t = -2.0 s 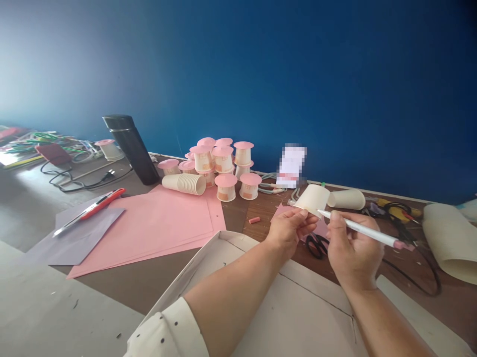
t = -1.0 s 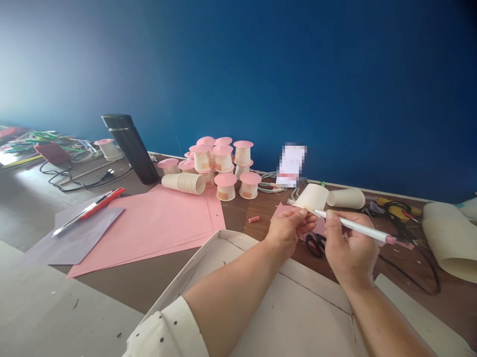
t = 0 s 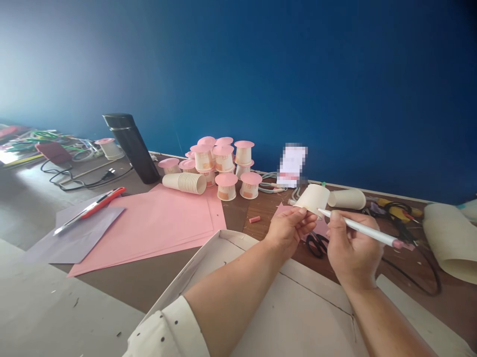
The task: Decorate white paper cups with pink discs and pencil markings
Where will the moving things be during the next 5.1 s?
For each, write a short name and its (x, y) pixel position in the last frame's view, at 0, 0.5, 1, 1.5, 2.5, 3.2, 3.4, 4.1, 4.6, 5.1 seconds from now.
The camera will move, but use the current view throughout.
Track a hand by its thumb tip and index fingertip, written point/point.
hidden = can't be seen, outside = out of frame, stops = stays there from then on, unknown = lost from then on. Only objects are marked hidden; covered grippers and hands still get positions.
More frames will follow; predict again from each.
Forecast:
white marker with pink end: (360, 227) (356, 226) (359, 228) (353, 227) (350, 229) (352, 229) (352, 229) (356, 230) (349, 228) (349, 228)

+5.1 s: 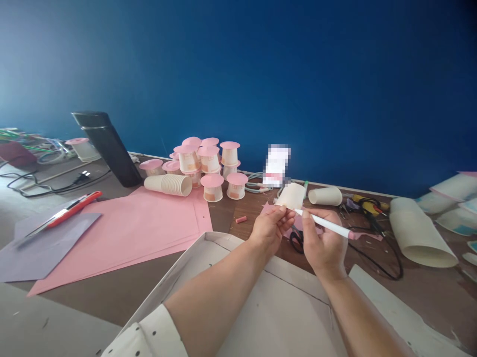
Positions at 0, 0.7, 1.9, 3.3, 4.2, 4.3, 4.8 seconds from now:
left hand: (284, 207)/(288, 208) (284, 206)/(287, 207) (290, 205)/(291, 209) (299, 207)/(297, 211) (296, 210)/(296, 213) stops

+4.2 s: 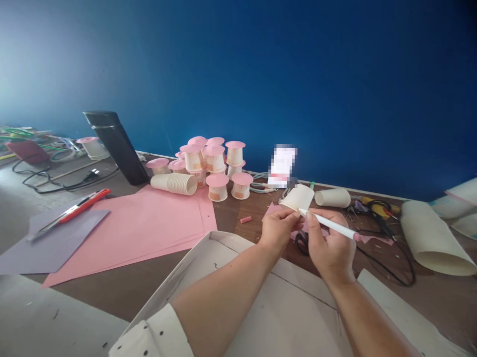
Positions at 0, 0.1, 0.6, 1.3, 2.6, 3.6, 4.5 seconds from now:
left hand: (303, 211)/(303, 214) (303, 211)/(303, 215) (304, 212)/(305, 215) (302, 214)/(305, 219) (296, 206)/(297, 209) (292, 207)/(294, 209) (288, 207)/(291, 208)

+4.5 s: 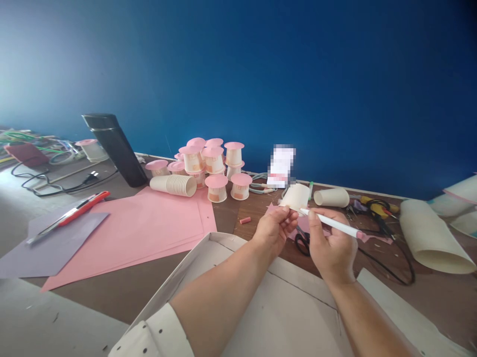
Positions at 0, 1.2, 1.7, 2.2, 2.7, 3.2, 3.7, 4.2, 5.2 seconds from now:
white paper cup: (296, 197) (298, 196) (298, 197) (296, 197) (280, 195) (276, 194) (276, 194) (278, 195) (288, 196)
white marker with pink end: (332, 223) (334, 223) (334, 223) (334, 222) (315, 191) (287, 182) (292, 179) (343, 182) (327, 219)
left hand: (287, 208)/(290, 208) (289, 208)/(291, 209) (289, 208)/(291, 209) (288, 207)/(291, 209) (278, 205)/(280, 207) (275, 204)/(277, 205) (275, 203)/(276, 206) (276, 204)/(278, 205) (283, 205)/(284, 207)
right hand: (312, 214)/(312, 210) (312, 214)/(309, 209) (312, 214)/(309, 210) (313, 215)/(310, 211) (306, 184)/(303, 180) (289, 190)/(278, 177) (293, 187)/(284, 173) (324, 170)/(328, 164) (307, 210)/(307, 210)

